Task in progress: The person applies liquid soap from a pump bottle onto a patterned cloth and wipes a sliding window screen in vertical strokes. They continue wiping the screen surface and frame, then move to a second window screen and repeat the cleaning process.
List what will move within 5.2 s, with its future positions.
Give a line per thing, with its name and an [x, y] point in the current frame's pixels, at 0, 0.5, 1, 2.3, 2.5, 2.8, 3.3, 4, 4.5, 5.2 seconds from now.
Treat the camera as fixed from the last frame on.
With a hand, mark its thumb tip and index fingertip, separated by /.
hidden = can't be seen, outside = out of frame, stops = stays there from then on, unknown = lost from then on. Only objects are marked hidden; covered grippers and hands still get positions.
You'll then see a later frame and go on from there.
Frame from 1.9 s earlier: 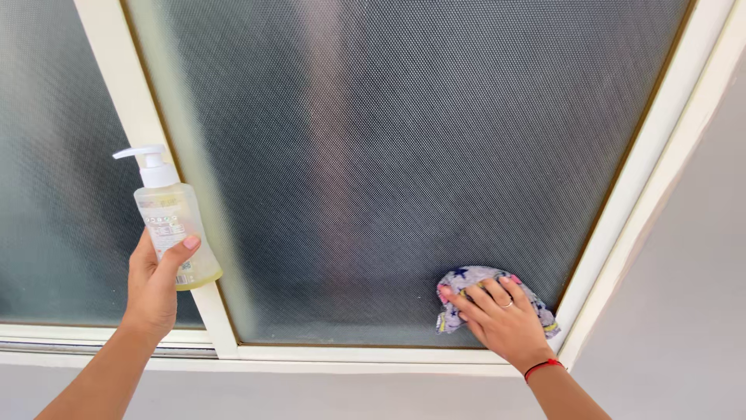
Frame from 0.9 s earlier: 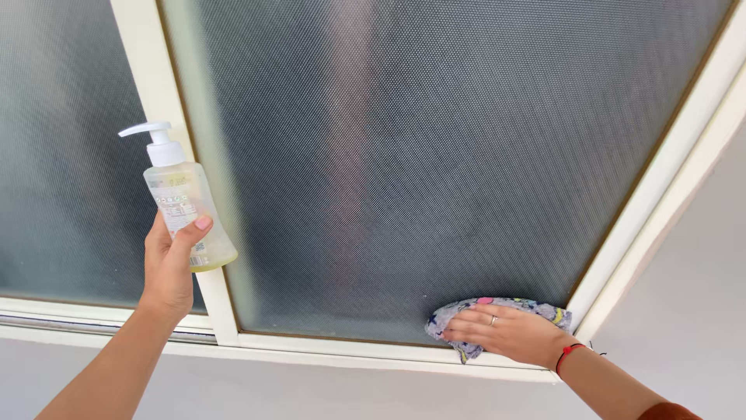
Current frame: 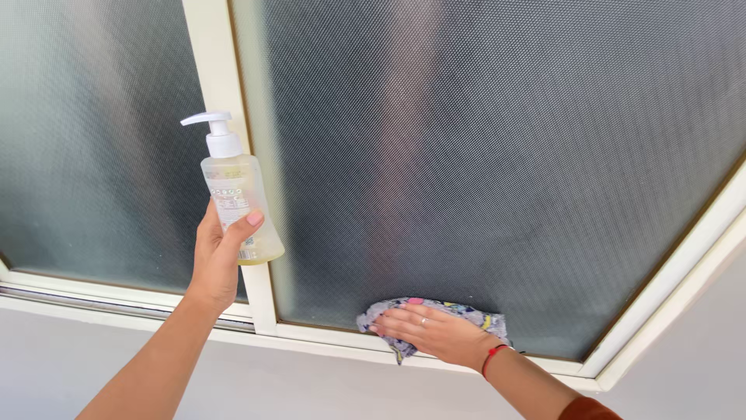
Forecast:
clear soap pump bottle: [237, 194] [236, 195] [241, 200] [237, 199] [236, 198] [237, 196] [241, 189] [248, 180] [245, 179] [243, 173]
gray patterned cloth: [428, 323] [363, 319] [357, 320] [526, 338] [552, 338] [544, 320] [504, 279] [456, 188] [577, 61] [706, 174]
left hand: [257, 214]/[249, 181] [254, 218]/[246, 183] [258, 222]/[252, 191] [258, 219]/[246, 187] [255, 219]/[245, 187] [256, 216]/[242, 177] [262, 209]/[232, 158] [265, 197]/[228, 134] [262, 199]/[227, 140] [264, 191]/[236, 147]
right hand: [413, 334]/[376, 323] [352, 332]/[311, 318] [346, 327]/[308, 318] [517, 350]/[478, 334] [535, 352]/[511, 330] [512, 335]/[491, 311] [470, 297]/[442, 272] [416, 214]/[389, 170] [510, 89]/outside [666, 159]/[745, 94]

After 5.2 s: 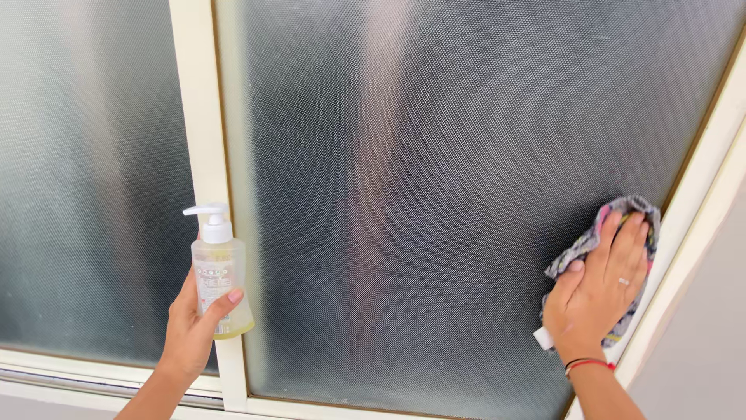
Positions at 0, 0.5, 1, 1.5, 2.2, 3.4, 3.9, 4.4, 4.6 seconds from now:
clear soap pump bottle: [220, 273] [225, 272] [230, 274] [226, 286] [232, 299] [227, 267] [223, 270] [215, 267] [214, 267]
gray patterned cloth: [606, 274] [550, 300] [434, 257] [337, 297] [319, 409] [424, 157] [514, 42] [396, 150] [356, 197]
left hand: [239, 290]/[217, 249] [243, 290]/[216, 239] [244, 295]/[235, 252] [239, 307]/[239, 274] [248, 318]/[228, 267] [239, 282]/[223, 244] [237, 284]/[224, 250] [230, 283]/[221, 252] [229, 285]/[219, 252]
right hand: [576, 262]/[616, 215] [516, 282]/[558, 250] [403, 255]/[415, 210] [316, 306]/[294, 267] outside/[270, 395] [388, 182]/[367, 127] [467, 32]/outside [357, 156]/[361, 93] [319, 210]/[308, 157]

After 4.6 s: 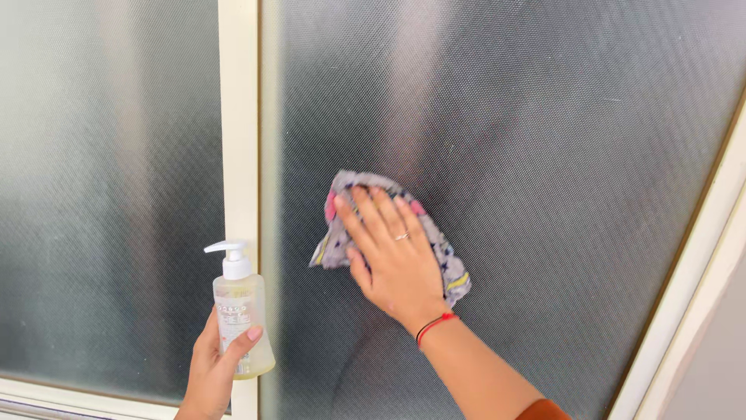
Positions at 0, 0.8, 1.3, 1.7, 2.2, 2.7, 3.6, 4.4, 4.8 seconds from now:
clear soap pump bottle: [240, 310] [251, 328] [258, 316] [241, 237] [233, 150] [220, 150] [234, 145] [220, 86] [203, 19]
gray patterned cloth: [386, 234] [338, 383] [369, 285] [448, 164] [594, 96] [679, 176] [444, 13] [341, 12] outside
left hand: [255, 328]/[245, 295] [265, 345]/[242, 299] [272, 333]/[232, 276] [259, 258]/[206, 195] [254, 169]/[203, 115] [242, 165]/[197, 116] [255, 159]/[201, 101] [236, 99]/[168, 41] [223, 30]/outside
right hand: [350, 248]/[340, 197] [308, 400]/[283, 385] [350, 310]/[309, 275] [404, 186]/[385, 127] [537, 101]/[567, 16] [632, 146]/[718, 83] outside [290, 47]/outside outside

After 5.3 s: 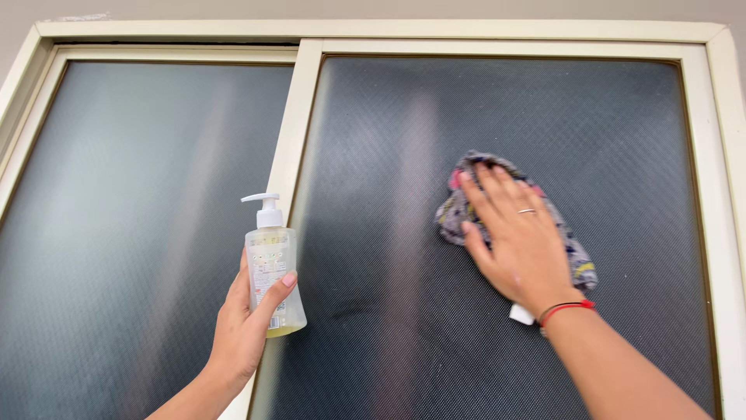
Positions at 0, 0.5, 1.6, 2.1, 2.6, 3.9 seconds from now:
clear soap pump bottle: [273, 266] [279, 266] [297, 276] [300, 282] [291, 274] [308, 268]
gray patterned cloth: [513, 222] [652, 262] [463, 189] [402, 131] [469, 109] [730, 191]
left hand: [291, 270]/[266, 246] [295, 270]/[275, 250] [317, 281]/[280, 243] [326, 277]/[293, 238] [325, 282]/[297, 251] [331, 274]/[299, 253]
right hand: [467, 226]/[466, 173] [607, 233]/[644, 194] [419, 170]/[442, 120] [360, 134]/[353, 82] [427, 115]/[421, 66] [678, 157]/[716, 108]

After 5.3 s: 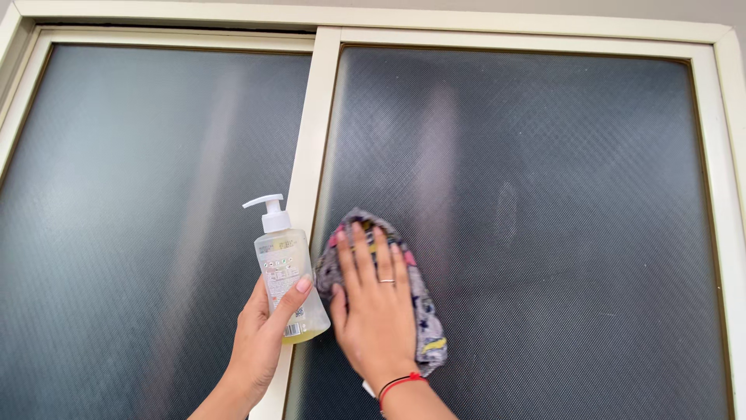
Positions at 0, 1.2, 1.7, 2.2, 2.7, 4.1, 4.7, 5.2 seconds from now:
clear soap pump bottle: [287, 271] [267, 317] [243, 346] [237, 351] [239, 359] [215, 391] [212, 417] outside
gray patterned cloth: [380, 289] [549, 329] [590, 372] [513, 396] [388, 407] outside outside outside
left hand: [301, 281]/[303, 268] [281, 327]/[277, 308] [255, 357]/[252, 336] [243, 362]/[252, 354] [241, 375]/[256, 361] [226, 404]/[224, 374] outside/[203, 379] outside/[220, 382]
right hand: [338, 287]/[345, 232] [508, 328]/[509, 277] [551, 358]/[570, 312] [478, 377]/[503, 335] [355, 396]/[368, 346] outside/[358, 412] outside/[469, 402] outside

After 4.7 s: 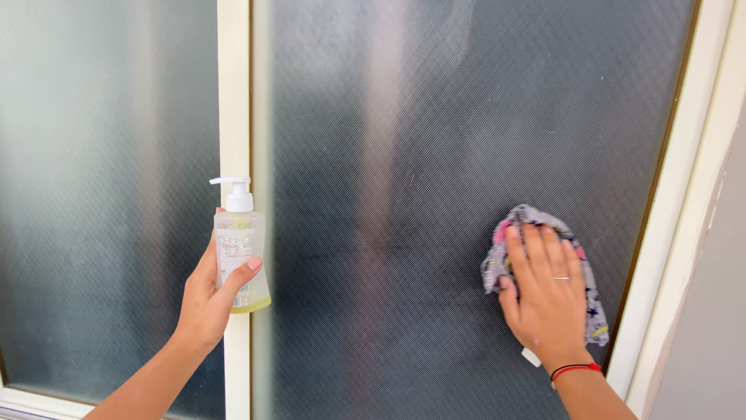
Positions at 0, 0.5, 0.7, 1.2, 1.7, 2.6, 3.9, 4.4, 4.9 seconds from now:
clear soap pump bottle: [241, 246] [256, 252] [262, 256] [277, 268] [290, 281] [270, 272] [256, 276] [280, 297] [272, 309]
gray patterned cloth: [544, 274] [615, 322] [594, 336] [517, 351] [398, 374] [460, 388] outside outside outside
left hand: [256, 259]/[225, 213] [270, 267]/[242, 215] [276, 274]/[259, 229] [292, 288]/[284, 248] [305, 304]/[277, 247] [287, 292]/[259, 237] [269, 301]/[267, 264] [293, 324]/[267, 265] [285, 343]/[256, 280]
right hand: [507, 277]/[513, 231] [569, 305]/[617, 265] [552, 322]/[594, 279] [475, 346]/[502, 300] [362, 375]/[370, 331] [423, 402]/[418, 355] outside/[519, 408] outside outside

